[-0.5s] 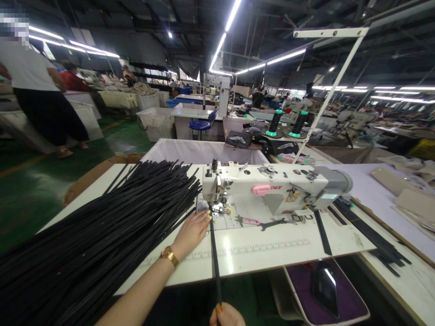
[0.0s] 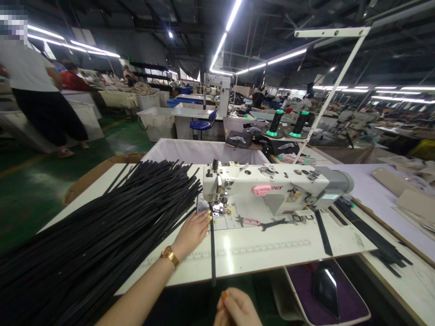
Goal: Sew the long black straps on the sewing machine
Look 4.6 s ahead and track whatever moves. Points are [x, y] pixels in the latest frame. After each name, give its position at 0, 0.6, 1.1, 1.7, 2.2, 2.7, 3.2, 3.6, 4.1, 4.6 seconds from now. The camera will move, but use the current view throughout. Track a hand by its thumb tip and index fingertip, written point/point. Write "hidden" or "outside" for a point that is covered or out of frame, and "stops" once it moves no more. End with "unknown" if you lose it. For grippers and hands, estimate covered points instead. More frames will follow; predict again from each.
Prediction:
long black strap: [213, 249] [211, 238] [211, 234] stops
pink thread snips: [249, 221] [245, 219] [226, 246] [223, 249] [213, 251] [231, 258] [229, 254] [222, 259] [219, 256] [232, 242]
left hand: [207, 226]/[214, 219] [206, 225]/[213, 218] [202, 245]/[206, 236] [203, 243]/[212, 232] [198, 236]/[209, 228] [202, 257]/[208, 242] [205, 255]/[207, 259] [206, 259]/[203, 254] [210, 260]/[205, 240] [197, 251]/[203, 239]
right hand: [223, 289]/[219, 308] [253, 222]/[249, 221] [233, 247]/[228, 244] [234, 248]/[231, 249] [222, 250]/[221, 254] [239, 262]/[234, 268] [232, 260]/[228, 250] [227, 264]/[223, 255] [222, 262]/[220, 256] [234, 248]/[232, 244]

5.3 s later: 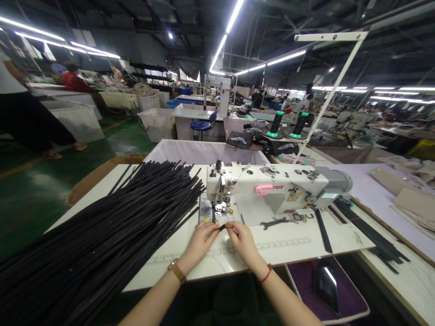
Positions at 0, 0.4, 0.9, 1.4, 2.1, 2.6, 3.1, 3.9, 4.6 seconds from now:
pink thread snips: [234, 230] [237, 223] [233, 224] [237, 220] [230, 224] [231, 220] [231, 220] [234, 225] [236, 233]
left hand: [217, 231]/[221, 228] [220, 225]/[222, 223] [222, 225]/[224, 222] [223, 225]/[226, 224] [222, 224]/[226, 222] [223, 224]/[228, 223] [223, 221]/[228, 220] [224, 224]/[229, 224] [217, 221]/[219, 227]
right hand: [229, 227]/[225, 229] [239, 227]/[237, 227] [233, 227]/[232, 226] [236, 221]/[235, 223] [229, 227]/[229, 227] [231, 223]/[230, 226] [231, 223]/[231, 224] [230, 225]/[229, 220] [230, 229]/[233, 239]

